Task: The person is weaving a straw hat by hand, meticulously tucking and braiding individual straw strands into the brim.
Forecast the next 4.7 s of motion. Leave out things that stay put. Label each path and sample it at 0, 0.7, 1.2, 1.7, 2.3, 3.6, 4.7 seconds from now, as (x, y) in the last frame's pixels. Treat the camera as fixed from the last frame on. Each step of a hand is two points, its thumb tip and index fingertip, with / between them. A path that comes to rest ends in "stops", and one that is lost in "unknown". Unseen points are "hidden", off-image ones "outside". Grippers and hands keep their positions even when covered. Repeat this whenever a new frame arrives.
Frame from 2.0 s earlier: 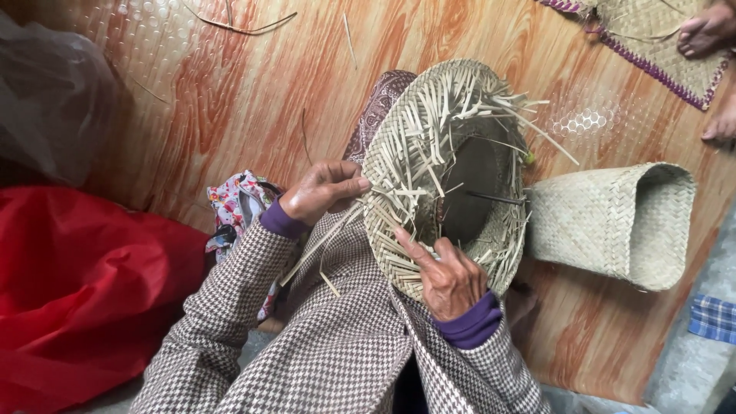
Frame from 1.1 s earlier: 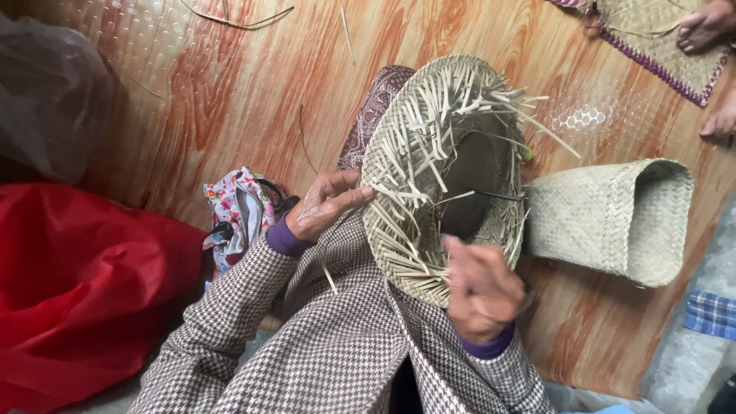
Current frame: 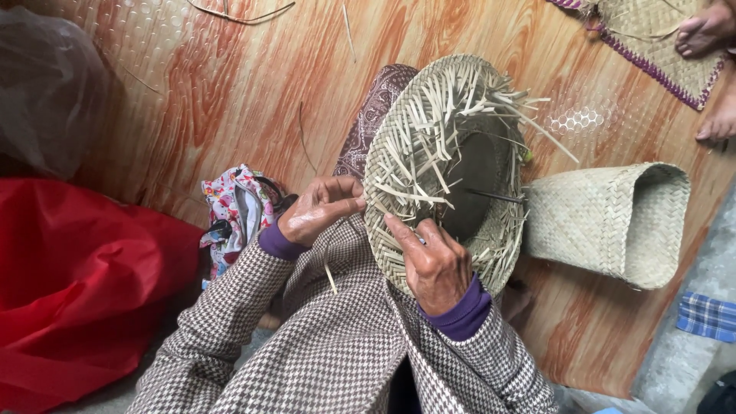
left hand: (373, 204)/(372, 204) (376, 203)/(366, 209) (374, 197)/(367, 204) (352, 194)/(359, 193) (373, 200)/(369, 204) (367, 196)/(357, 206) (362, 198)/(365, 201)
right hand: (407, 236)/(386, 217) (397, 229)/(382, 215) (393, 226)/(384, 218) (394, 219)/(377, 210) (395, 224)/(378, 213) (396, 230)/(375, 213) (395, 224)/(373, 216)

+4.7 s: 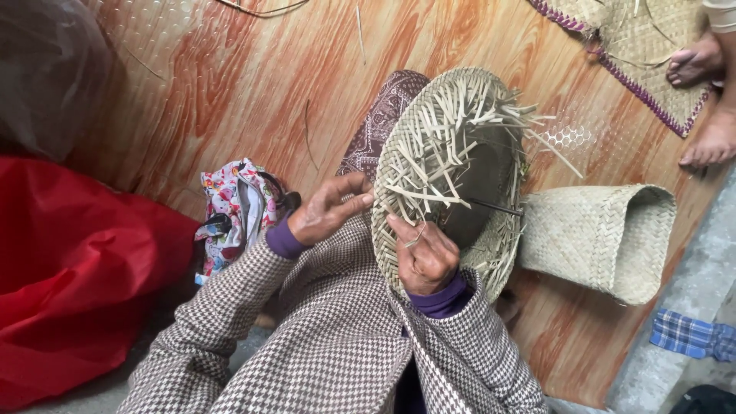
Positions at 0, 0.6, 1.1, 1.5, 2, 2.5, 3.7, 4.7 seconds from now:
woven straw hat: (449, 189) (451, 192) (455, 188) (455, 189) (456, 188) (457, 188) (460, 196) (465, 190)
left hand: (374, 199)/(375, 202) (377, 207)/(374, 212) (353, 187)/(368, 178) (369, 218)/(372, 215) (355, 233)/(360, 236) (367, 205)/(366, 198) (385, 198)/(385, 186) (377, 172)/(369, 165)
right hand: (406, 227)/(386, 218) (398, 224)/(392, 214) (394, 217)/(390, 208) (394, 219)/(389, 210) (395, 219)/(388, 209) (393, 219)/(389, 210) (396, 221)/(391, 210) (416, 235)/(395, 211)

